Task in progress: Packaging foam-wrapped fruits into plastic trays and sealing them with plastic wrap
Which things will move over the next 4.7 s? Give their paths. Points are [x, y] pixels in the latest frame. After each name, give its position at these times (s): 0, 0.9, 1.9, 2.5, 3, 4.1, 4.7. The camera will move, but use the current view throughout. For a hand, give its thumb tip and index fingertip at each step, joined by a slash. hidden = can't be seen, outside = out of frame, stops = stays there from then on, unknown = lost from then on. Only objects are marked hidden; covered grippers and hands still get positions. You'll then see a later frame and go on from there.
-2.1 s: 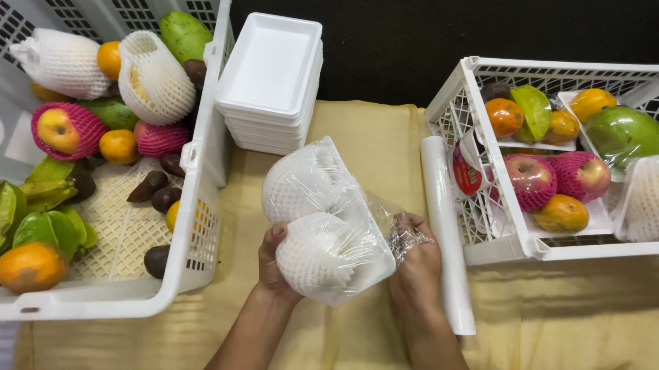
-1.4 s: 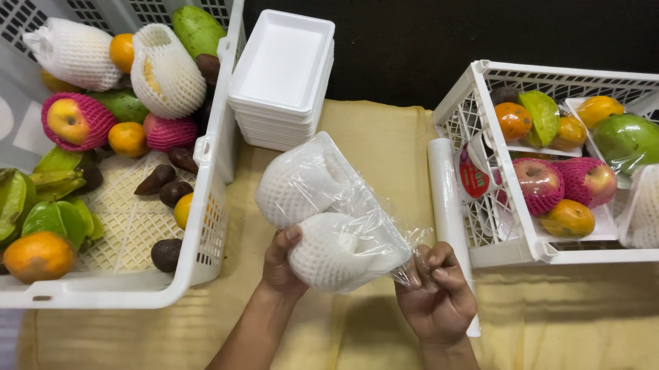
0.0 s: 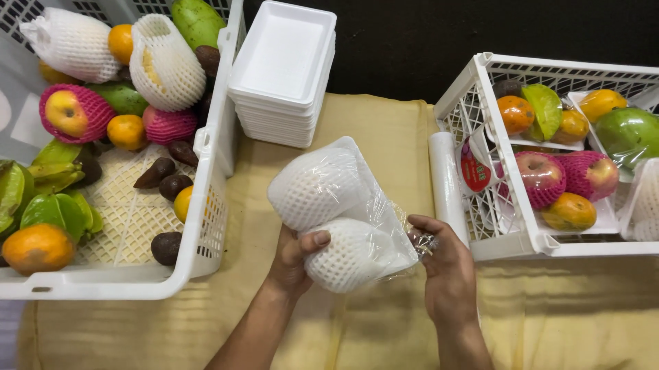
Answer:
plastic-wrapped tray of two foam-netted fruits: [338, 214] [336, 221] [335, 223] [342, 227] [345, 228] [330, 224] [331, 233]
left hand: [325, 236]/[328, 195] [305, 231]/[332, 214] [300, 234]/[327, 211] [311, 239]/[334, 215] [322, 239]/[338, 209] [278, 213]/[315, 194] [274, 231]/[309, 199]
right hand: [444, 231]/[415, 219] [437, 211]/[404, 219] [384, 252]/[371, 222] [417, 254]/[394, 233] [399, 248]/[401, 236] [428, 216]/[426, 233] [358, 256]/[364, 244]

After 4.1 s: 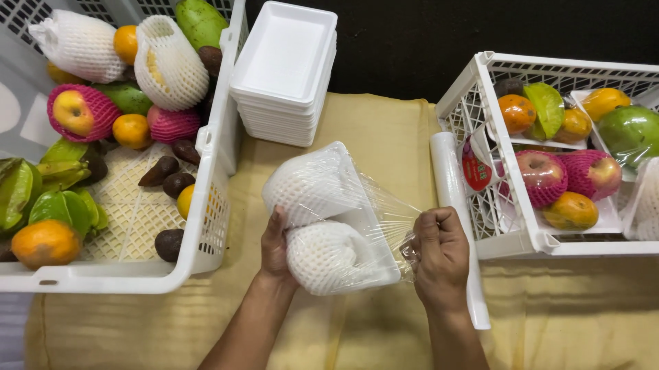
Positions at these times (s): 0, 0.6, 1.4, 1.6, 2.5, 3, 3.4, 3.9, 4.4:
plastic-wrapped tray of two foam-netted fruits: [329, 221] [331, 231] [313, 209] [306, 204] [302, 200] [348, 236] [346, 237] [345, 238] [346, 244]
left hand: [278, 210]/[315, 191] [274, 228]/[310, 196] [256, 214]/[295, 179] [249, 208]/[282, 174] [267, 221]/[274, 185] [298, 216]/[333, 193] [296, 217]/[329, 195] [298, 221]/[332, 197] [300, 221]/[336, 200]
right hand: [427, 214]/[425, 230] [357, 253]/[363, 241] [382, 241]/[379, 219] [373, 255]/[382, 224] [351, 281]/[356, 233] [412, 196]/[396, 185] [396, 204]/[389, 199] [402, 206]/[393, 204] [382, 210]/[372, 211]

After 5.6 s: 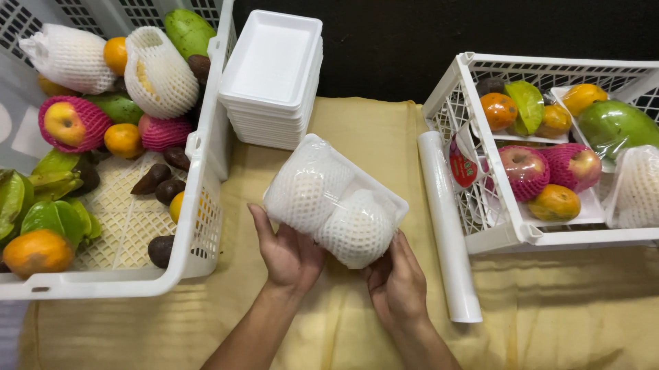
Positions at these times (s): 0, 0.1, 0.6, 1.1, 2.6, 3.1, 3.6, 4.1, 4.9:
plastic-wrapped tray of two foam-netted fruits: [334, 202] [339, 206] [385, 219] [615, 170] outside outside outside outside outside
left hand: [251, 208]/[304, 180] [255, 202]/[306, 176] [285, 206]/[329, 184] [424, 166]/[428, 127] outside outside outside outside [331, 125]/[324, 120]
right hand: [392, 233]/[380, 228] [395, 233]/[386, 228] [424, 231]/[407, 222] [593, 181]/[572, 143] outside outside outside outside [551, 101]/[550, 70]

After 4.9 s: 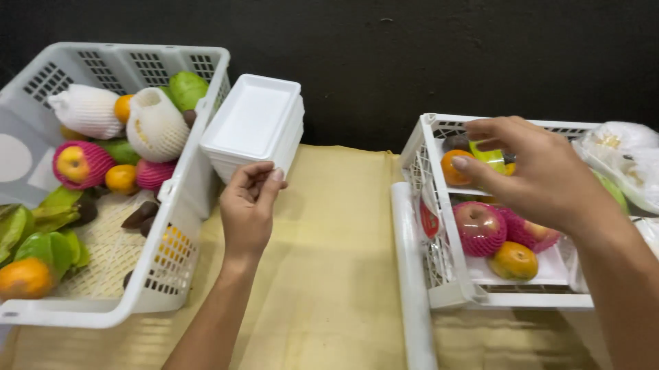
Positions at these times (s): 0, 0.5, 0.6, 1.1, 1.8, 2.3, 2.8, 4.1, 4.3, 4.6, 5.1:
white foam tray: [252, 116] [252, 116] [252, 116] [252, 116] [249, 113] [250, 112] [246, 115] [305, 243] [295, 237] [304, 244] [308, 267]
left hand: [277, 172]/[273, 167] [221, 183]/[184, 173] [227, 180]/[190, 170] [239, 179]/[204, 166] [241, 177]/[193, 149] [236, 174]/[189, 149] [211, 155]/[197, 141] [241, 226]/[245, 210] [232, 228]/[242, 225] [249, 244]/[240, 259] [252, 270]/[236, 282]
right hand: [460, 162]/[466, 134] [236, 126]/[281, 107] [228, 132]/[279, 113] [248, 140]/[287, 124] [264, 146]/[273, 146] [265, 147]/[272, 147] [274, 152]/[279, 147] [364, 232]/[359, 215] [350, 243]/[373, 217] [351, 265]/[362, 240] [357, 276]/[362, 255]

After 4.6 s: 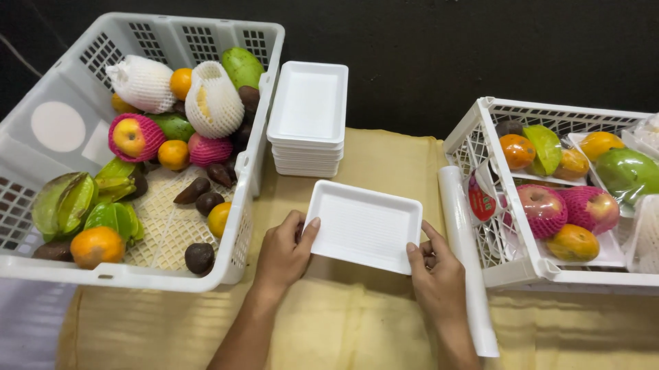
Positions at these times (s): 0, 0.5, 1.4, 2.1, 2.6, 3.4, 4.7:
white foam tray: [362, 226] [365, 247] [360, 252] stops
yellow fruit in white foam net: [213, 100] [213, 100] [213, 100] [213, 100] [217, 100] [196, 85] [364, 230]
left hand: [315, 222]/[304, 238] [314, 249]/[298, 260] [311, 248]/[297, 259] [280, 336]/[267, 295] [226, 128]/[180, 71] [226, 103]/[167, 77] [343, 223]/[365, 214]
right hand: [413, 247]/[421, 224] [415, 259]/[418, 240] [408, 262]/[417, 247] [402, 260]/[424, 235] [323, 236]/[332, 205] [335, 225]/[342, 191] [391, 238]/[402, 199]

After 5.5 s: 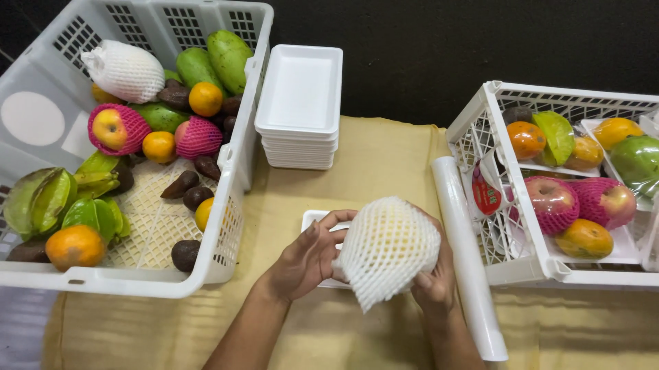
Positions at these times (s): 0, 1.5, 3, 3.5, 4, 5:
white foam tray: [350, 250] [350, 250] [350, 250] [350, 250] [350, 250] [373, 254]
yellow fruit in white foam net: [389, 247] [339, 238] [345, 246] [345, 245] [342, 243] [350, 245]
left hand: [319, 225]/[359, 218] [343, 226]/[320, 203] [348, 237]/[329, 219] [346, 226]/[339, 210] [342, 223]/[323, 203] [340, 224]/[324, 212]
right hand: [412, 273]/[411, 209] [356, 252]/[365, 206] [366, 244]/[361, 211] [363, 243]/[357, 212] [355, 248]/[367, 211] [395, 221]/[400, 207]

